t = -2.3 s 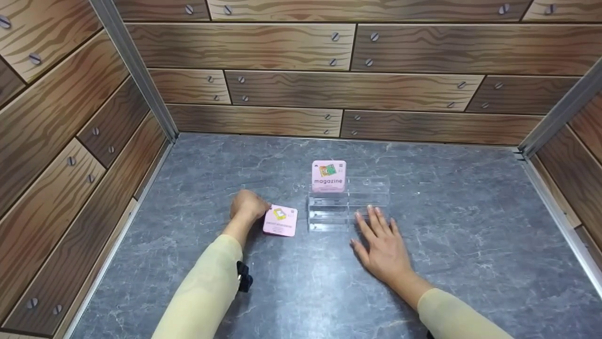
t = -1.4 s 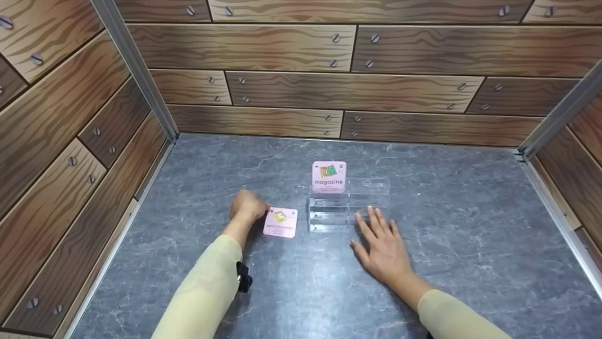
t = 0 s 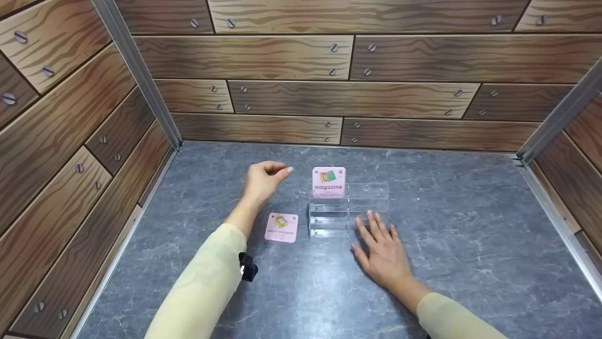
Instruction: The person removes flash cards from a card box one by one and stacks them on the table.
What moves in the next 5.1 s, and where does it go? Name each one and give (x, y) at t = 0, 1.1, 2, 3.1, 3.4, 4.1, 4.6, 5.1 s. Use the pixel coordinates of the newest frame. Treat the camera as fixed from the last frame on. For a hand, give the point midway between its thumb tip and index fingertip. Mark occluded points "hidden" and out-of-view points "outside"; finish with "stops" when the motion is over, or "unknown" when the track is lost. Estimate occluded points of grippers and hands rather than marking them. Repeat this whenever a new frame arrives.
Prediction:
left hand: (298, 173) (322, 169) (324, 176) (325, 176) (325, 176) (323, 174) (322, 173) (320, 171)

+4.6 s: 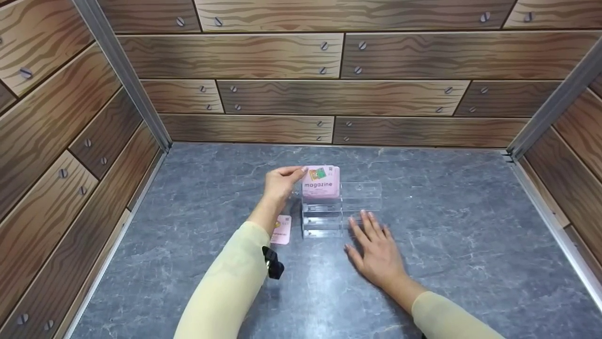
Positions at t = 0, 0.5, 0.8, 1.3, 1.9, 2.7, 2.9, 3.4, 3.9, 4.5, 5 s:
pink magazine flash card: (318, 181) (317, 178) (316, 174) (311, 170) (299, 170) (282, 185) (280, 190) (275, 203) (275, 216) (275, 223) (275, 226)
left hand: (314, 173) (313, 171) (311, 168) (306, 164) (294, 164) (279, 177) (277, 182) (276, 194) (277, 204) (278, 212) (278, 215)

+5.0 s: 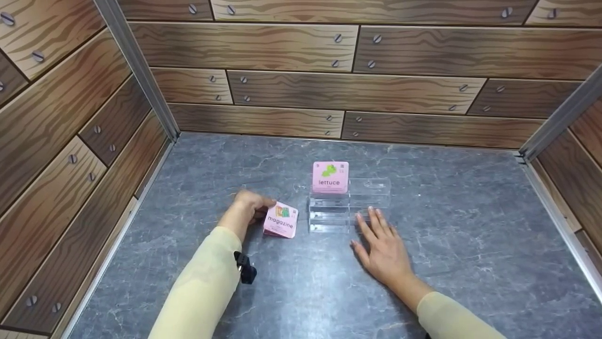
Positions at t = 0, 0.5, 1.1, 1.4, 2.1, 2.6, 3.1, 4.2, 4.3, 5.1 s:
left hand: (284, 208) (283, 209) (278, 210) (277, 210) (276, 211) (276, 210) (275, 207) (302, 164) (306, 164) (322, 169)

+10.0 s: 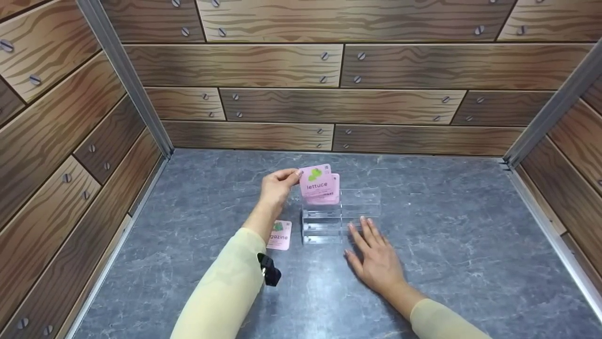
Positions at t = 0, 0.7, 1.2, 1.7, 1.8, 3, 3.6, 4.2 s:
pink lettuce flash card: (316, 181) (315, 180) (312, 179) (307, 178) (305, 178) (283, 187) (277, 198) (273, 213)
left hand: (310, 176) (308, 175) (305, 174) (301, 172) (299, 172) (277, 181) (272, 191) (271, 204)

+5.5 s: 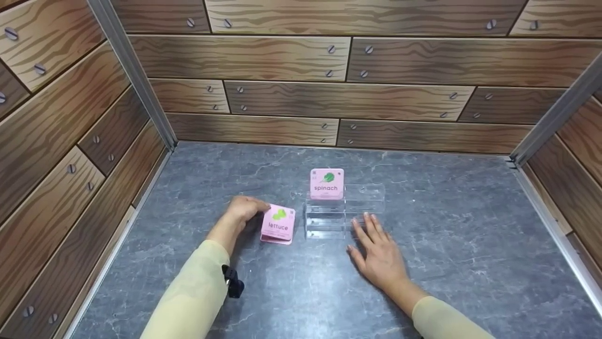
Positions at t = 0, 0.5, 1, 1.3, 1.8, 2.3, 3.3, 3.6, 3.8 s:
left hand: (278, 212) (277, 215) (275, 216) (273, 217) (272, 219) (270, 218) (296, 172) (312, 172) (318, 174)

